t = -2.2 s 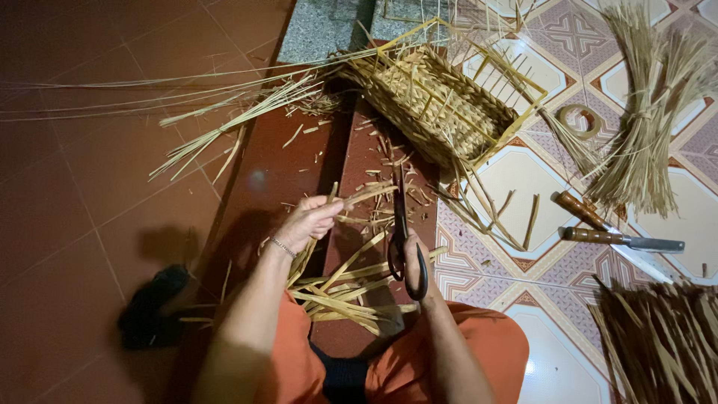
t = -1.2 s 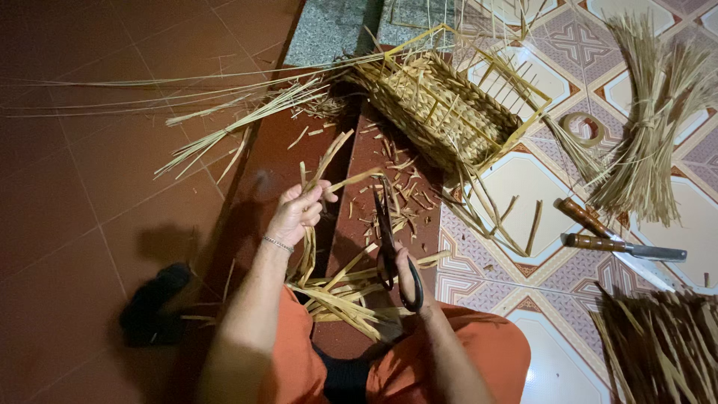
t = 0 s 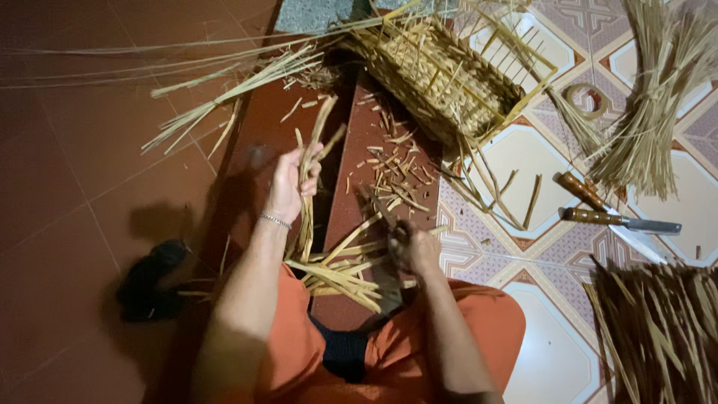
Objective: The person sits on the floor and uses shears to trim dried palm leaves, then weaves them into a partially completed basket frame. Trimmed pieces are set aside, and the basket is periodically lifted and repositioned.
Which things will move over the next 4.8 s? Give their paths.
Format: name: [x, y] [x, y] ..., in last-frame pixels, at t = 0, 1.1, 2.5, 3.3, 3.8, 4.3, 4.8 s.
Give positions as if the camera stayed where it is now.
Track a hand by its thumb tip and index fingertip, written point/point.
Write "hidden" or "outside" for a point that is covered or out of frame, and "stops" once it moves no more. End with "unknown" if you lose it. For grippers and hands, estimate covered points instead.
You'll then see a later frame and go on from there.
black metal shears: [393, 228] [449, 214] [458, 223] stops
bunch of dried leaf strips: [306, 182] [287, 185] [444, 198] [433, 210] [439, 210] [475, 278] outside
left hand: [296, 149]/[321, 148] [264, 143]/[265, 131] [310, 158]/[308, 174] [376, 239]/[371, 236] [393, 254]/[393, 250] [383, 272]/[389, 272] [408, 256]/[418, 244]
right hand: [393, 238]/[402, 220] [451, 225]/[460, 210] [440, 224]/[430, 221] [427, 214]/[423, 201] [427, 211]/[425, 207] [525, 266]/[524, 256] outside

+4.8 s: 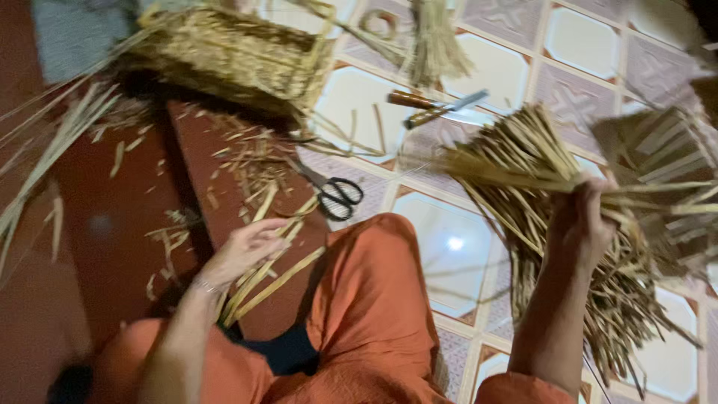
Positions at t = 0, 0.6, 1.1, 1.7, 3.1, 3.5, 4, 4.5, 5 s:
black metal shears: [324, 186] [324, 186] [324, 186] [324, 186] [296, 204] [284, 210] [281, 208] [312, 189] [320, 180]
bunch of dried leaf strips: [578, 189] [580, 221] hidden hidden hidden hidden hidden hidden hidden
bunch of dried leaf strips: [269, 260] [269, 260] [269, 260] [259, 255] [215, 222] [219, 226] [221, 230] [233, 229] [243, 226]
left hand: [279, 243]/[287, 226] [275, 248]/[279, 238] [248, 256]/[239, 247] [250, 265]/[239, 260] [228, 223]/[230, 225] [230, 227]/[232, 228] [232, 230]/[235, 232] [251, 235]/[245, 234] [254, 236]/[249, 239]
right hand: [596, 189]/[581, 188] [601, 212]/[596, 214] [562, 204]/[550, 222] [364, 191]/[366, 197] [298, 198]/[282, 205] [283, 208]/[274, 200] [286, 202]/[271, 213] [315, 181]/[302, 195] [325, 171]/[308, 183]

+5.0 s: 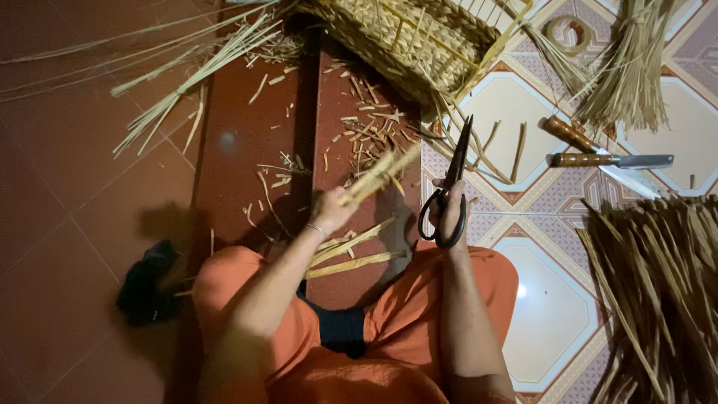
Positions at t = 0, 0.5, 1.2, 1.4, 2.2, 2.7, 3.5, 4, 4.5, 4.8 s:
black metal shears: [451, 187] [423, 190] [422, 191] [408, 199] [425, 192] [441, 192] [427, 193] [437, 187] [507, 197] [491, 191]
bunch of dried leaf strips: [353, 195] [337, 191] [339, 193] [340, 188] [344, 196] [363, 217] [365, 214] [364, 204] [341, 238] [345, 221]
left hand: [355, 205]/[349, 206] [343, 196]/[340, 194] [341, 193]/[343, 198] [336, 189]/[338, 193] [345, 195]/[348, 203] [364, 225]/[366, 221] [375, 226]/[371, 220] [364, 214]/[363, 213] [347, 245]/[344, 240] [351, 236]/[345, 230]
right hand: [464, 182]/[436, 185] [427, 190]/[407, 191] [436, 189]/[408, 185] [425, 196]/[395, 197] [436, 190]/[406, 197] [411, 196]/[421, 183] [398, 201]/[411, 182] [412, 192]/[427, 172] [490, 181]/[499, 180] [478, 177]/[477, 187]

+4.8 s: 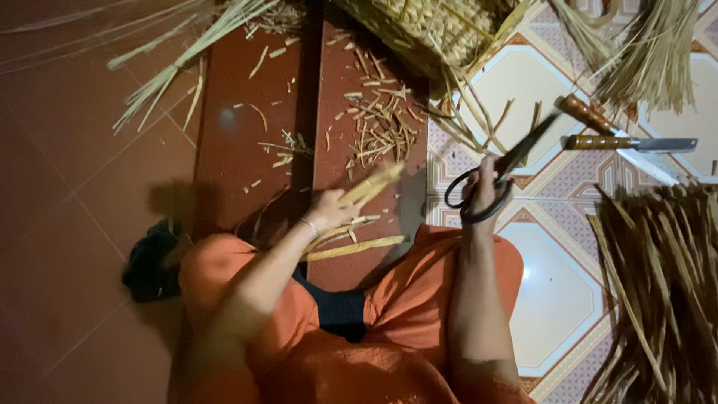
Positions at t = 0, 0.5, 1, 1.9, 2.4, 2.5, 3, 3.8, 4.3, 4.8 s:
black metal shears: [501, 171] [406, 180] [409, 178] [476, 163] [430, 180] [409, 183] [394, 187] [454, 167] [458, 166] [388, 201]
bunch of dried leaf strips: [350, 200] [340, 181] [344, 180] [333, 236] [335, 182] [336, 181] [336, 186] [321, 172] [323, 207] [310, 164]
left hand: [355, 214]/[350, 209] [355, 181]/[351, 182] [358, 185]/[353, 183] [365, 245]/[359, 239] [348, 181]/[348, 184] [348, 180]/[348, 178] [352, 182]/[351, 182] [321, 175]/[321, 165] [340, 213]/[333, 208] [331, 164]/[327, 163]
right hand: [489, 155]/[487, 166] [414, 178]/[393, 176] [421, 175]/[395, 179] [495, 153]/[461, 159] [441, 169]/[417, 190] [420, 178]/[402, 197] [399, 183]/[381, 186] [475, 160]/[439, 166] [483, 158]/[443, 164] [396, 189]/[378, 199]

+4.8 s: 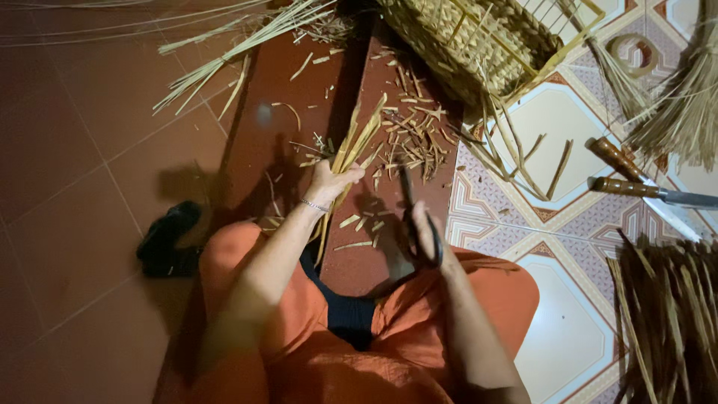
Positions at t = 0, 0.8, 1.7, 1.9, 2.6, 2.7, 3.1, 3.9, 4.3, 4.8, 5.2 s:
black metal shears: [412, 215] [417, 208] [425, 201] [422, 201] stops
bunch of dried leaf strips: [340, 171] [356, 184] [343, 172] [352, 173] [375, 190] [375, 190] [364, 195] [365, 192] [376, 180] [376, 182] [350, 169]
left hand: [360, 173]/[356, 172] [374, 189]/[371, 190] [364, 173]/[356, 181] [368, 174]/[362, 178] [384, 199]/[385, 200] [385, 200]/[388, 197] [385, 194]/[386, 199] [383, 186]/[388, 188] [390, 197]/[377, 152] [381, 194]/[372, 154] [325, 144]/[355, 157]
right hand: [421, 205]/[401, 212] [430, 201]/[402, 211] [420, 212]/[437, 196] [421, 210]/[434, 198] [407, 142]/[400, 123] [378, 159]/[374, 139] [386, 155]/[374, 138] [397, 176]/[396, 175] [366, 199]/[378, 174] [408, 164]/[410, 164] [391, 197]/[393, 197]

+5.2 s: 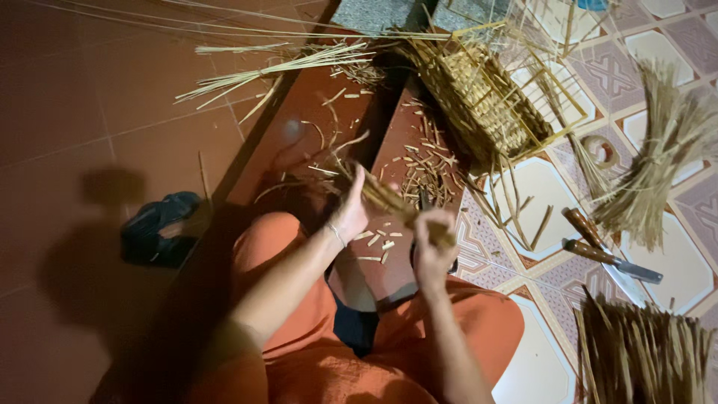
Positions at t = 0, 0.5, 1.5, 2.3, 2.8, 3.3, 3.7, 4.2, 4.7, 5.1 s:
bunch of dried leaf strips: [379, 193] [347, 201] [296, 121] [369, 208] [369, 214] [348, 179] [342, 169] [349, 176] [349, 181] [348, 181]
left hand: [359, 168]/[380, 185] [342, 155]/[343, 158] [319, 87]/[322, 96] [368, 222]/[354, 214] [375, 217]/[380, 212] [359, 180]/[356, 181] [350, 168]/[349, 172] [357, 178]/[355, 182] [359, 185]/[359, 184] [352, 186]/[355, 184]
right hand: [416, 221]/[416, 222] [367, 306]/[369, 293] [381, 254]/[377, 243] [397, 199]/[396, 197] [388, 229]/[389, 221] [418, 265]/[429, 250] [416, 237]/[430, 231] [415, 233]/[419, 214] [431, 229]/[410, 226] [436, 228]/[412, 214]

